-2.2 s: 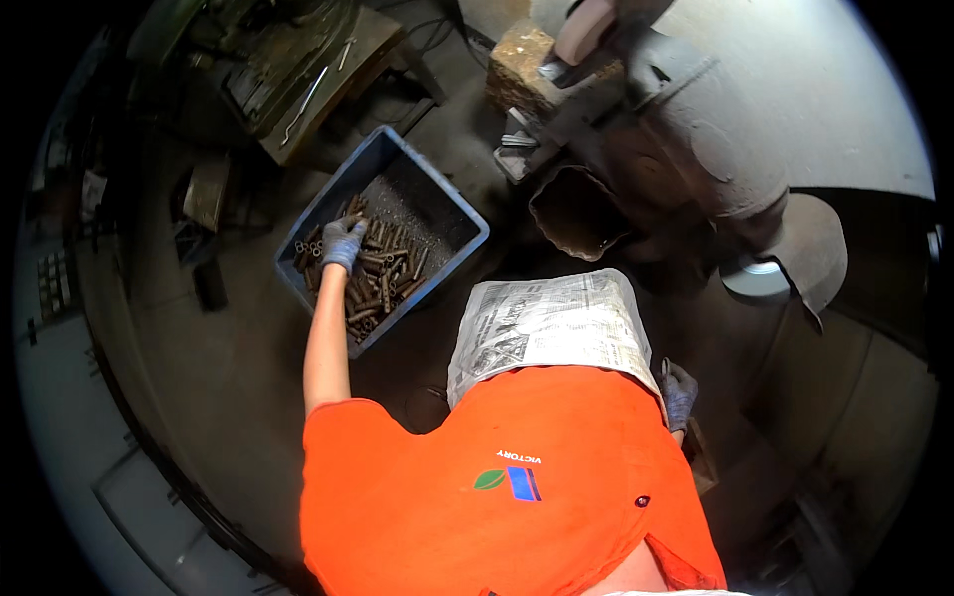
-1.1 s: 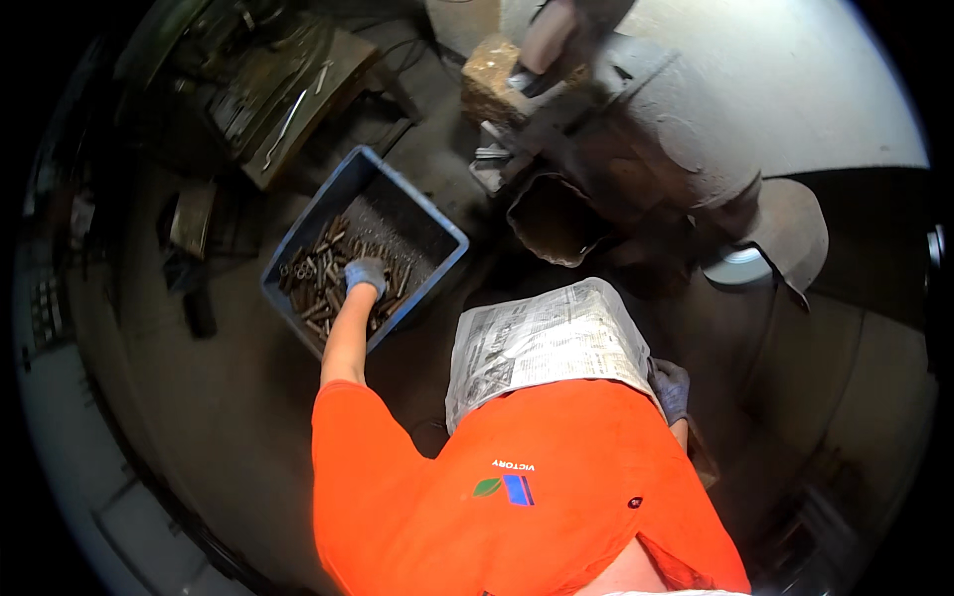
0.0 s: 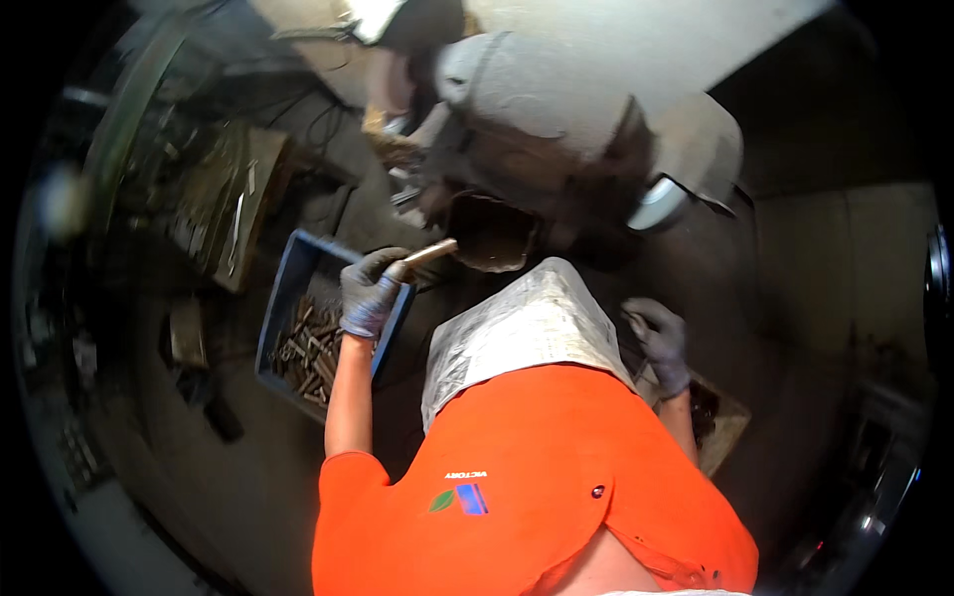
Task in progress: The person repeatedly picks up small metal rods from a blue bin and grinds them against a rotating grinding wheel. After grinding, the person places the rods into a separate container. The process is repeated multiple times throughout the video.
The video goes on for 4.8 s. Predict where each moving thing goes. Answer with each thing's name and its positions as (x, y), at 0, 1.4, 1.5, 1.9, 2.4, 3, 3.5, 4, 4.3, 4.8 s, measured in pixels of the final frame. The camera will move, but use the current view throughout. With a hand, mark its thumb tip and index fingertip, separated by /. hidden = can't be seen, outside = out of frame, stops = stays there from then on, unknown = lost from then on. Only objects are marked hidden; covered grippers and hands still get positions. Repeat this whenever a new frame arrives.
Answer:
small perforated metal rod: (426, 255) (601, 277) (606, 279) (606, 279) (626, 271) (628, 252) (637, 244) (601, 224) (618, 235) (602, 222)
left hand: (402, 266)/(405, 255) (593, 271)/(599, 259) (597, 272)/(605, 259) (599, 267)/(604, 254) (588, 263)/(590, 255) (597, 246)/(599, 239) (611, 233)/(613, 231) (581, 217)/(582, 215) (598, 226)/(599, 225) (581, 211)/(581, 212)
right hand: (628, 322)/(629, 309) (588, 315)/(603, 297) (589, 316)/(605, 301) (599, 313)/(610, 299) (636, 311)/(644, 294) (644, 286)/(648, 272) (657, 269)/(654, 259) (628, 252)/(621, 242) (644, 259)/(630, 256) (635, 248)/(618, 244)

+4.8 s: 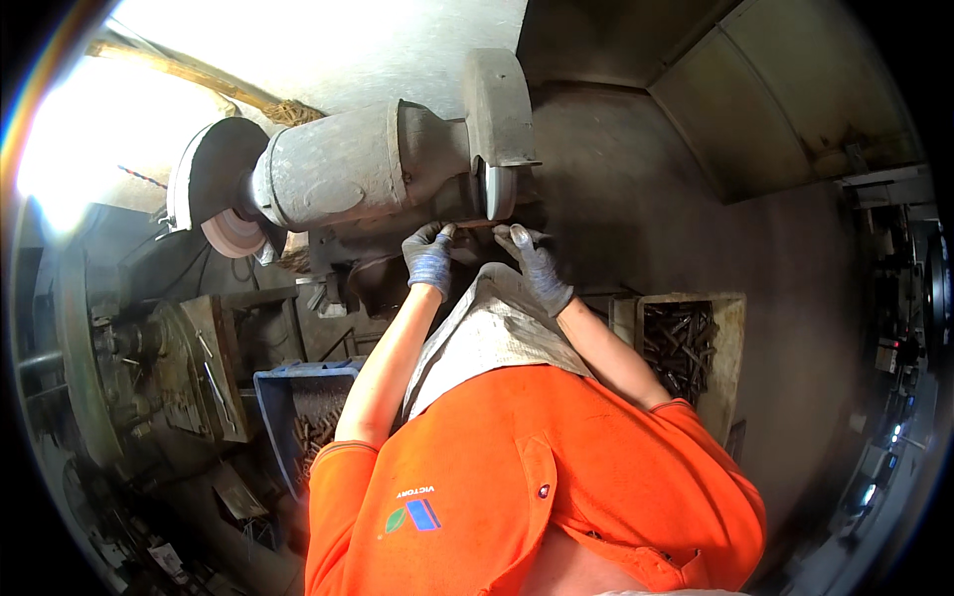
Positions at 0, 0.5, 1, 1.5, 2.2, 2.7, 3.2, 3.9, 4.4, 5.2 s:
small perforated metal rod: (475, 223) (481, 252) (495, 263) (500, 249) (515, 226) (477, 225) (509, 223) (476, 223) (491, 253) (505, 223)
left hand: (454, 225)/(456, 225) (443, 256)/(449, 254) (457, 256)/(464, 261) (470, 257)/(471, 252) (489, 227)/(492, 224) (455, 228)/(454, 224) (483, 224)/(483, 225) (452, 225)/(452, 225) (461, 268)/(460, 256) (482, 225)/(481, 222)
right hand: (516, 230)/(502, 234) (518, 283)/(511, 269) (520, 306)/(521, 281) (538, 272)/(531, 260) (552, 234)/(539, 229) (518, 229)/(502, 231) (546, 222)/(529, 227) (516, 227)/(502, 239) (524, 285)/(522, 264) (539, 239)/(531, 232)

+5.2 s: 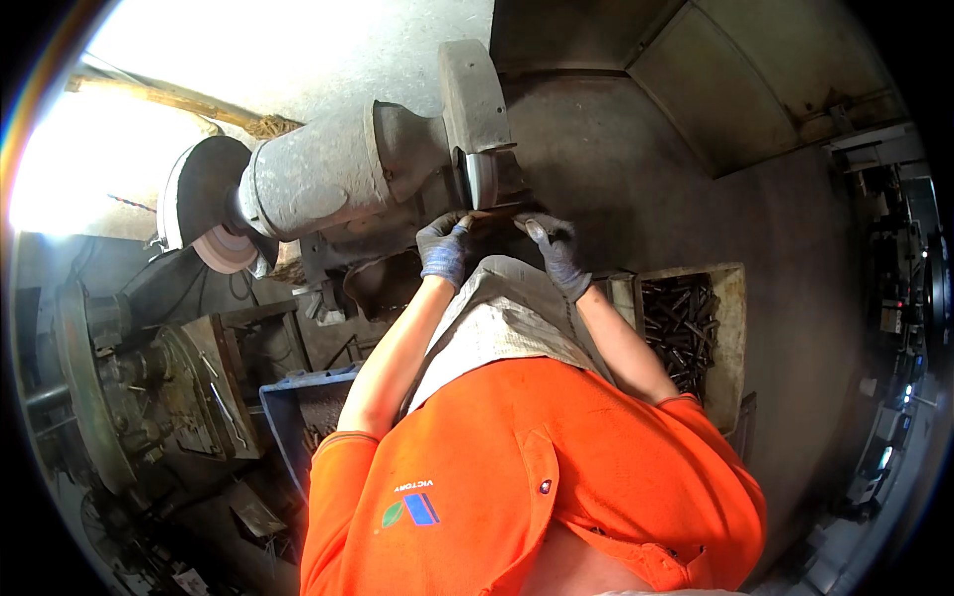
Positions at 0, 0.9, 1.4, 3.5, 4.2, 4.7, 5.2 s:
small perforated metal rod: (493, 213) (463, 231) (502, 244) hidden hidden hidden hidden
small perforated metal rod: hidden hidden hidden hidden (355, 411) (344, 401) (414, 313)
left hand: (470, 217)/(469, 214) (435, 241)/(437, 235) (471, 251)/(475, 241) (357, 425)/(354, 419) (357, 419)/(350, 417) (341, 407)/(339, 403) (404, 298)/(411, 292)
right hand: (528, 225)/(520, 219) (492, 257)/(491, 244) (519, 305)/(530, 263) (590, 294)/(589, 287) (597, 295)/(600, 287) (566, 288)/(564, 279) (428, 351)/(430, 339)

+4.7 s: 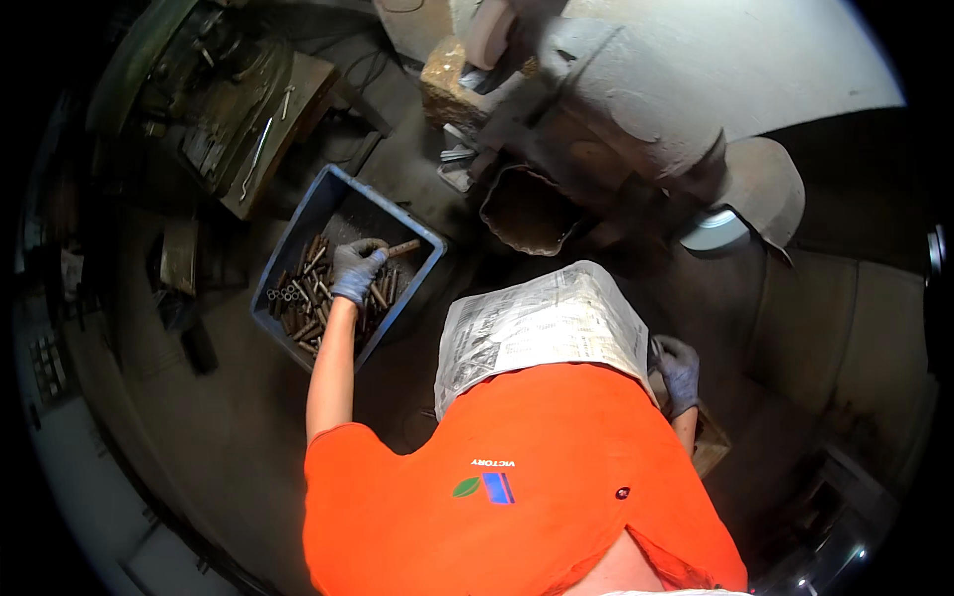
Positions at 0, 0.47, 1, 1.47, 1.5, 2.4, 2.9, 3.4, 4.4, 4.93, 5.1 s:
small perforated metal rod: (396, 250) (613, 268) (653, 271) (667, 274) (668, 273) (673, 257) (663, 243) (660, 241) (677, 265) stops
left hand: (389, 253)/(389, 248) (618, 249)/(615, 249) (639, 266)/(638, 259) (643, 255)/(643, 250) (642, 254)/(642, 249) (655, 242)/(656, 239) (647, 232)/(647, 230) (639, 225)/(638, 225) (655, 249)/(653, 246) (656, 240)/(657, 240) (659, 242)/(660, 242)
right hand: (655, 349)/(656, 340) (606, 308)/(601, 298) (666, 320)/(679, 302) (675, 311)/(683, 302) (676, 309)/(684, 300) (694, 286)/(684, 276) (692, 275)/(676, 266) (689, 271)/(669, 265) (677, 305)/(685, 293) (689, 291)/(686, 280) (692, 291)/(685, 280)

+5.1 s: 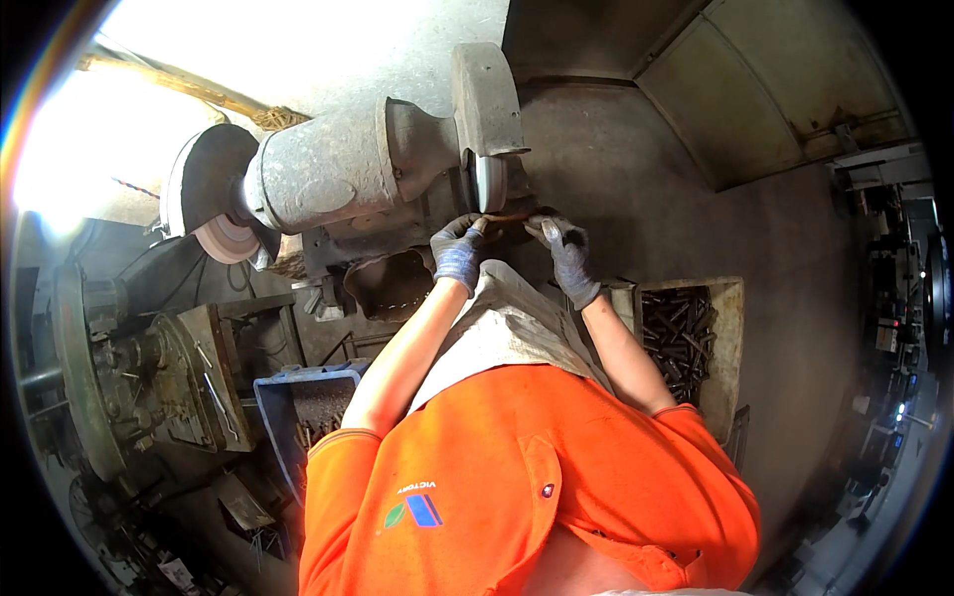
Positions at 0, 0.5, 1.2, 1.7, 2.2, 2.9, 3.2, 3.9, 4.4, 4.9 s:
small perforated metal rod: (507, 218) (466, 220) (494, 217) (462, 221) (496, 250) (492, 218) (468, 219) (504, 233) (599, 240) hidden
left hand: (482, 218)/(485, 216) (446, 225)/(446, 223) (468, 218)/(467, 219) (439, 227)/(440, 226) (465, 266)/(463, 251) (470, 222)/(469, 217) (447, 224)/(446, 221) (448, 257)/(451, 255) (440, 266)/(440, 265) (417, 296)/(421, 295)
right hand: (543, 226)/(533, 222) (508, 224)/(492, 223) (530, 219)/(516, 222) (506, 232)/(491, 232) (521, 290)/(521, 273) (521, 227)/(518, 225) (502, 229)/(495, 224) (526, 262)/(523, 243) (629, 275)/(627, 259) (722, 321)/(718, 318)

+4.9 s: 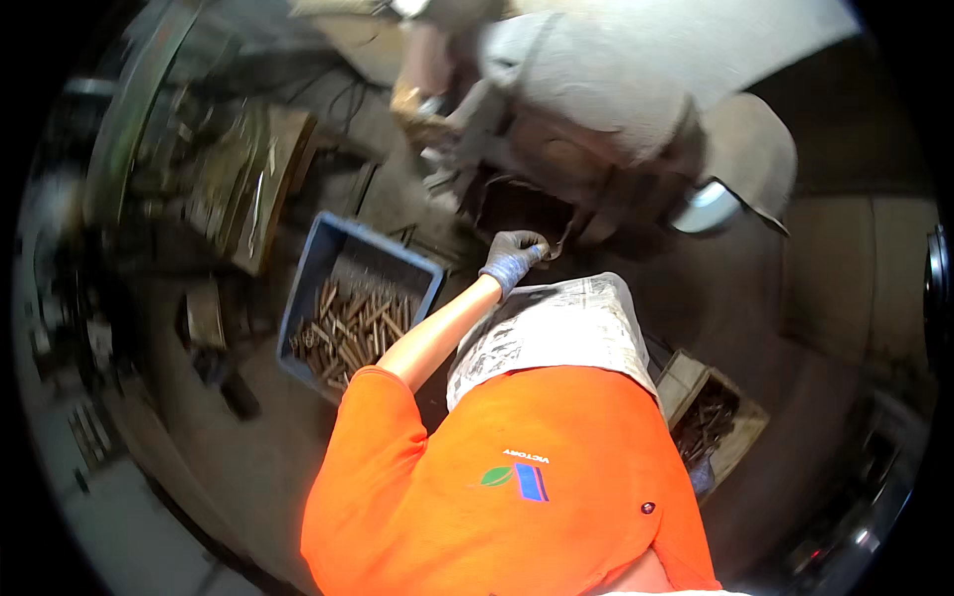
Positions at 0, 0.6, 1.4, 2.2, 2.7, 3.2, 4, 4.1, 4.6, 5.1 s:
small perforated metal rod: hidden hidden hidden (595, 293) (590, 280) (649, 270) (663, 252) (662, 248) (674, 236) (638, 214)
left hand: (544, 250)/(547, 251) (358, 337)/(353, 331) (407, 334)/(407, 329) (576, 280)/(580, 278) (560, 271)/(568, 265) (617, 258)/(622, 253) (631, 241)/(632, 233) (631, 236)/(632, 228) (650, 222)/(654, 223) (613, 203)/(614, 203)
right hand: (760, 427)/(756, 422) (755, 306)/(751, 318) (721, 305)/(720, 319) (619, 321)/(616, 310) (612, 325)/(614, 297) (647, 317)/(670, 293) (690, 283)/(678, 273) (691, 278)/(679, 268) (700, 260)/(690, 250) (680, 240)/(659, 233)

